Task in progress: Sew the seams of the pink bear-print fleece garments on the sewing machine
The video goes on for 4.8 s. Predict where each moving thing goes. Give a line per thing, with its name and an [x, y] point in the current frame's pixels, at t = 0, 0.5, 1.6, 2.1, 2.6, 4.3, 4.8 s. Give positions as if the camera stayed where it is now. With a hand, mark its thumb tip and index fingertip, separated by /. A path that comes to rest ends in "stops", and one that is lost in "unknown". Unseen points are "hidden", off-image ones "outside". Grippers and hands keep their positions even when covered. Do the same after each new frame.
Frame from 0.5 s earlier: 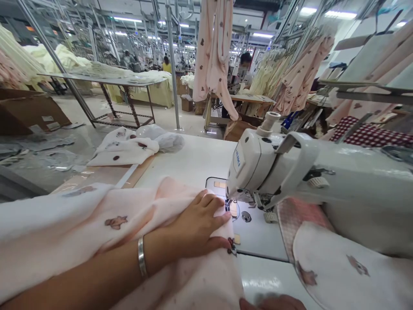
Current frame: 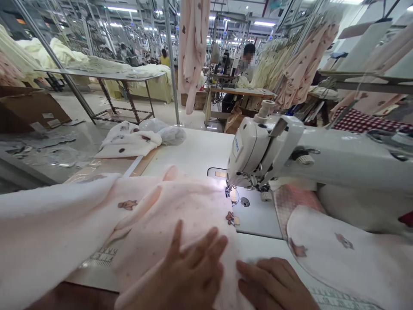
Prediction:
pink bear-print fleece garment: [136, 220] [142, 203] [123, 213] [93, 235] [103, 232] [17, 267] [44, 249]
left hand: [220, 299]/[225, 268] [227, 239]/[233, 225] [219, 201]/[223, 195] [209, 195]/[220, 190] [214, 204]/[217, 192] [201, 238]/[203, 209] [207, 238]/[209, 208]

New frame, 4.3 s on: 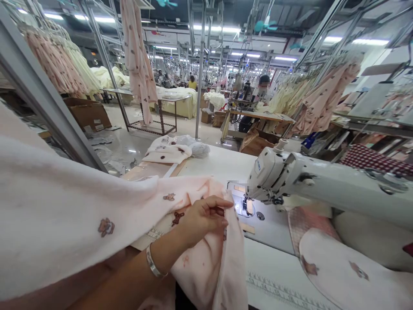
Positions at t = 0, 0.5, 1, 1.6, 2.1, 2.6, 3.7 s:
pink bear-print fleece garment: [132, 215] [138, 211] [197, 202] [198, 205] [153, 208] [141, 211] [137, 213]
rounded pink fleece piece: [358, 276] [358, 276] [358, 276] [329, 235] stops
thin metal seam pick: hidden hidden hidden hidden [378, 277] [267, 257] [237, 237]
left hand: [231, 224]/[232, 206] [234, 227]/[235, 208] [236, 228]/[230, 211] [237, 230]/[233, 215] [232, 236]/[235, 213] stops

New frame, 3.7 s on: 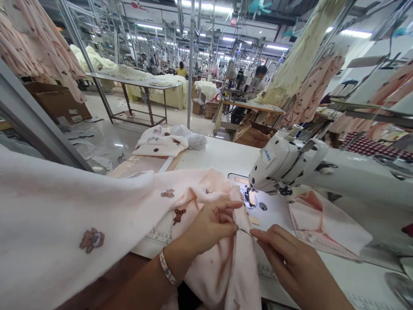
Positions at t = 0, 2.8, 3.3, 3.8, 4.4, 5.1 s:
pink bear-print fleece garment: [132, 215] [148, 214] [140, 210] [141, 220] [140, 221] [138, 222]
thin metal seam pick: [247, 232] hidden hidden hidden [269, 266] [270, 272]
left hand: [241, 230]/[244, 205] [278, 244]/[251, 252] [227, 204]/[234, 209] [268, 270]/[267, 274] [266, 269]/[261, 277] [263, 270]/[261, 277]

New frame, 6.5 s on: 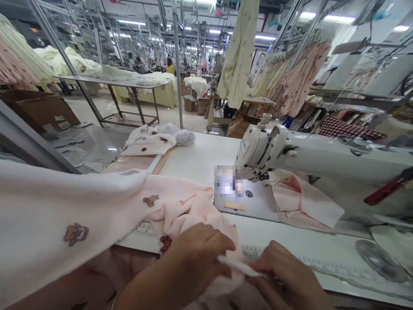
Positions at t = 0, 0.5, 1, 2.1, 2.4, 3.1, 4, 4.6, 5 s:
thin metal seam pick: hidden hidden hidden [248, 251] hidden hidden [248, 238] stops
left hand: [232, 262]/[230, 250] [234, 252]/[234, 221] [241, 251]/[238, 219] [243, 251]/[237, 219] [245, 251]/[231, 234] [239, 241]/[234, 250] [241, 240]/[239, 247] stops
right hand: [255, 275]/[254, 275] [247, 276]/[243, 283] unknown

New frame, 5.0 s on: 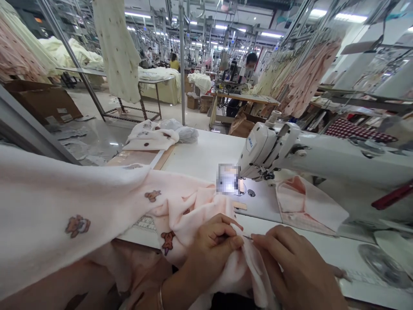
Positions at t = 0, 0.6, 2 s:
right hand: [259, 250]/[253, 243] [270, 238]/[269, 245] [257, 251]/[256, 245]

